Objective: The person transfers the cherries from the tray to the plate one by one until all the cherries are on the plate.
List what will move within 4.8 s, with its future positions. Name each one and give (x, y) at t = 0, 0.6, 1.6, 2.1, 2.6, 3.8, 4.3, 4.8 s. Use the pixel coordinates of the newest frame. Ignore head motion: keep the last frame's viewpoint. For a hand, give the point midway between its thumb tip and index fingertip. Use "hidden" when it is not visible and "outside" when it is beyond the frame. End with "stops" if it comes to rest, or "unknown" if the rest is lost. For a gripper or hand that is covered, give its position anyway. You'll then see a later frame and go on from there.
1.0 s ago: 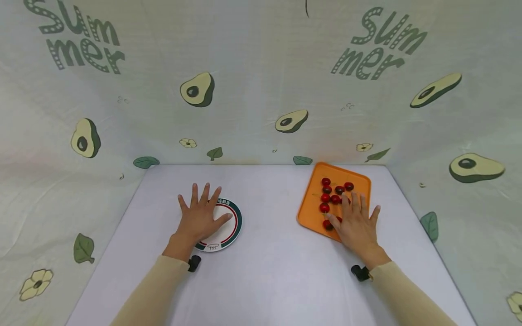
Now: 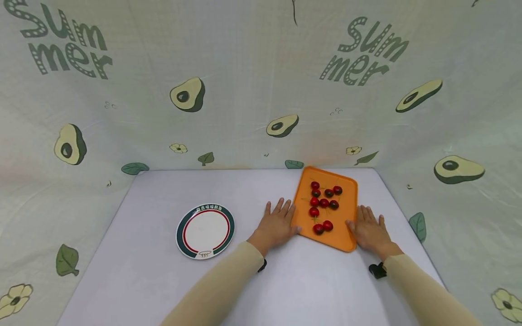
orange tray: (325, 208) (294, 216) (280, 220) stops
left hand: (299, 219) (272, 238) (259, 245) (259, 245) (220, 222) (189, 226) stops
right hand: (358, 217) (324, 217) unknown

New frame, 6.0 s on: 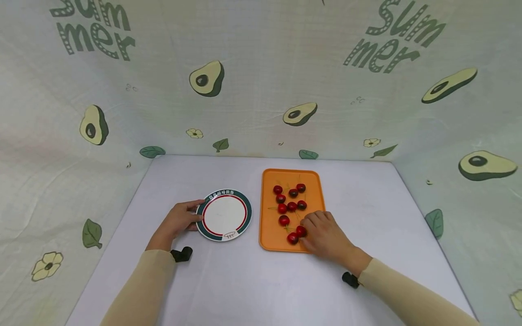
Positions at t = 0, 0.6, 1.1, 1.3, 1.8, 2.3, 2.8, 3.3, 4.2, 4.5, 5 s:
red cherry: (301, 231) (309, 225) (303, 212) (292, 207) (263, 198) (240, 202) (232, 206) (231, 212) stops
red cherry: (293, 238) (293, 238) (293, 238) (293, 238) (293, 238) (293, 238) (293, 238) (293, 238) (292, 238) (301, 235) (305, 225)
right hand: (305, 234) (311, 229) (306, 215) (296, 210) (265, 200) (242, 204) (233, 207) (243, 204) (295, 244) (305, 241) (309, 228)

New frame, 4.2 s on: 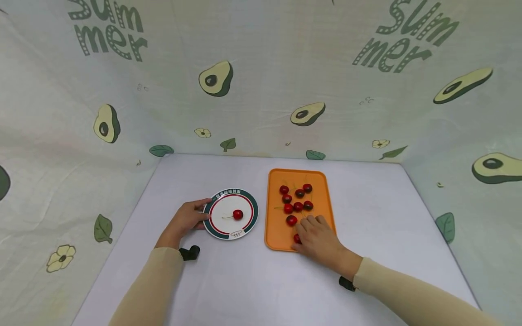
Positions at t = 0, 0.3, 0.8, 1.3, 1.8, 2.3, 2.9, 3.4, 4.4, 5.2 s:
red cherry: (298, 238) (307, 236) (312, 226) (292, 206) (257, 195) (247, 199) (244, 202) (240, 205) stops
right hand: (301, 244) (311, 242) (315, 228) (296, 207) (260, 197) (249, 200) (245, 203) (252, 199) (314, 207) (313, 209)

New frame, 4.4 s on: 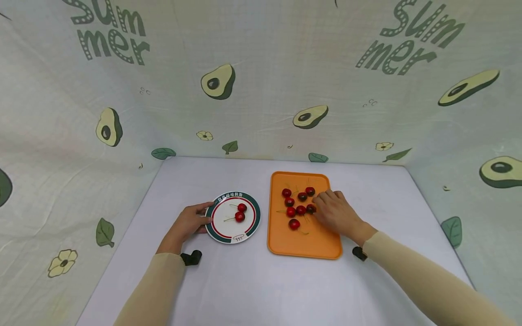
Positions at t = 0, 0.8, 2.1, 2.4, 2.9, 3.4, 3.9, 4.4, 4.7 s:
dark red cherry: (311, 208) (313, 208) (295, 198) (273, 201) (253, 210) (250, 214) stops
right hand: (317, 210) (316, 212) (299, 200) (275, 202) (255, 211) (252, 215) (273, 202) (316, 190) (315, 191)

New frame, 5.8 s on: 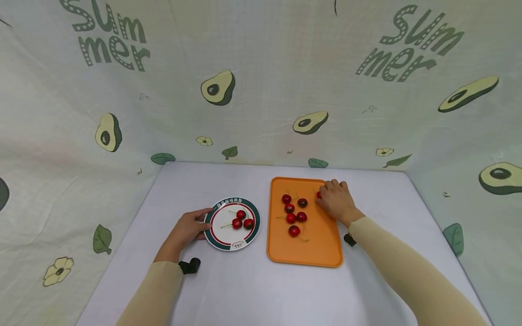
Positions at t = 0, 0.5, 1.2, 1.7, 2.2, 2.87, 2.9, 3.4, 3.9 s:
red cherry: (320, 195) (323, 194) (285, 191) (244, 199) (228, 214) stops
right hand: (323, 198) (327, 197) (291, 194) (246, 200) (228, 214) (228, 214) (229, 213) (281, 196) (308, 200)

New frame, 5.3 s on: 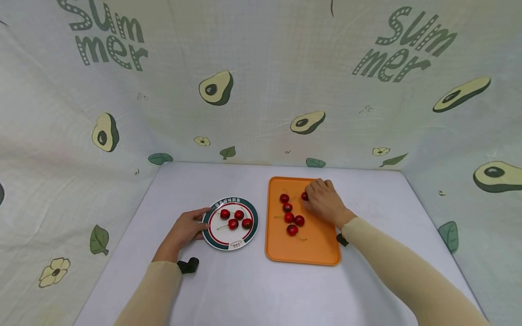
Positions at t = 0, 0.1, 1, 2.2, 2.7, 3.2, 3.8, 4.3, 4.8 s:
dark red cherry: (305, 196) (303, 196) (275, 196) (237, 202) (235, 206) stops
right hand: (310, 199) (308, 199) (279, 197) (239, 204) (250, 201) (294, 199) (304, 219) (303, 224) (310, 219)

